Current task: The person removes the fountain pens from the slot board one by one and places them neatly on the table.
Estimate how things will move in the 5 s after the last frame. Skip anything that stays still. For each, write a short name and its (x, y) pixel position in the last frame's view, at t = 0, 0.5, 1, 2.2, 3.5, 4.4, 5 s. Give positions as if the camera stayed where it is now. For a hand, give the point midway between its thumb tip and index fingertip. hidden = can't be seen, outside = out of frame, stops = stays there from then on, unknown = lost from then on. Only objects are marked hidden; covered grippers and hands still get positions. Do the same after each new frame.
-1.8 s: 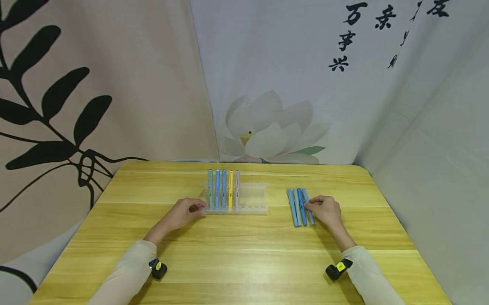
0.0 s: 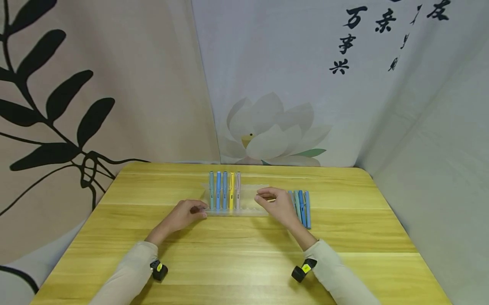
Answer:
pale pink fountain pen: (238, 191) (238, 191) (239, 192) (240, 186) (277, 180) (306, 187) (317, 195)
right hand: (251, 195) (242, 193) (235, 192) (234, 187) (271, 179) (300, 185) (311, 193)

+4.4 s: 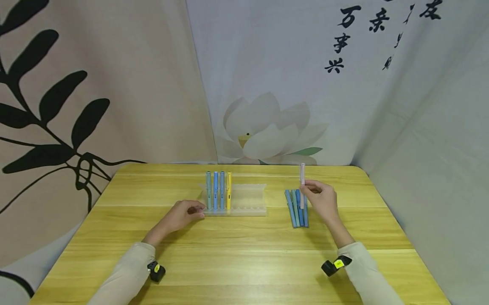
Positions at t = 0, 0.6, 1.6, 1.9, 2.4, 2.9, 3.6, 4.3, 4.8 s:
pale pink fountain pen: (303, 186) (313, 194) (314, 206) stops
right hand: (297, 184) (308, 192) (309, 203) (308, 205) (307, 206) (304, 199) (274, 189) (241, 193) (229, 194)

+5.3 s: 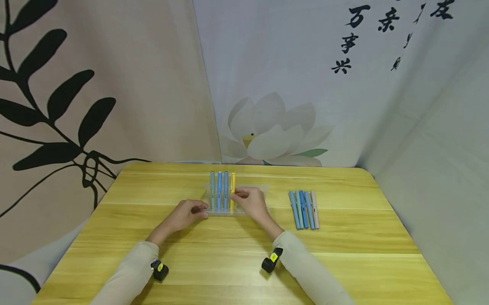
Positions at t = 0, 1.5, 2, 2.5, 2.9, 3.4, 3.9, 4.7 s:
yellow fountain pen: (232, 191) (241, 186) (256, 187) (278, 186) (295, 188) (318, 192) (326, 200) (325, 209)
right hand: (227, 192) (234, 186) (250, 185) (272, 184) (289, 185) (311, 189) (319, 196) (318, 204)

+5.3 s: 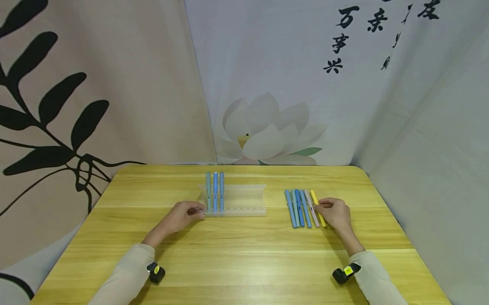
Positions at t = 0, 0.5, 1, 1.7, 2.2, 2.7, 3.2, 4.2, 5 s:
muted blue fountain pen: (222, 191) (222, 191) (222, 191) (222, 191) (222, 191) (222, 191) (221, 192) (223, 188) (239, 184)
right hand: (311, 204) (312, 201) (300, 193) (262, 193) (236, 195) (224, 194) (216, 193) (218, 187) (234, 183)

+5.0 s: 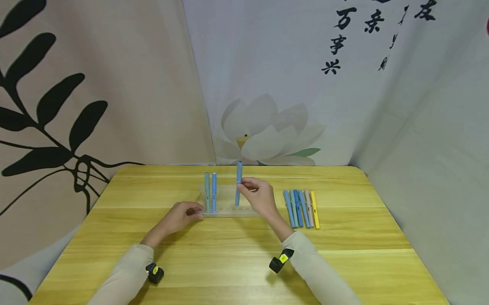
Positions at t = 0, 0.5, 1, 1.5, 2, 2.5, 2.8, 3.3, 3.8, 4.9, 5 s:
muted blue fountain pen: (238, 184) (253, 181) (271, 181) (293, 183) (310, 190) (320, 196) (322, 202) (324, 205) (323, 209) stops
right hand: (233, 183) (249, 179) (266, 179) (287, 182) (305, 187) (315, 193) (317, 197) (319, 201) stops

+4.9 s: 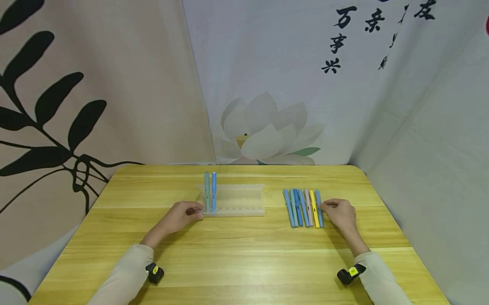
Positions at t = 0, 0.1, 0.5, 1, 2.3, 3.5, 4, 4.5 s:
bright blue fountain pen: (214, 191) (214, 191) (214, 191) (214, 191) (214, 191) (214, 192) (216, 191) (223, 186)
right hand: (317, 203) (317, 201) (305, 190) (282, 187) (221, 197) (208, 196) (210, 194) (216, 189)

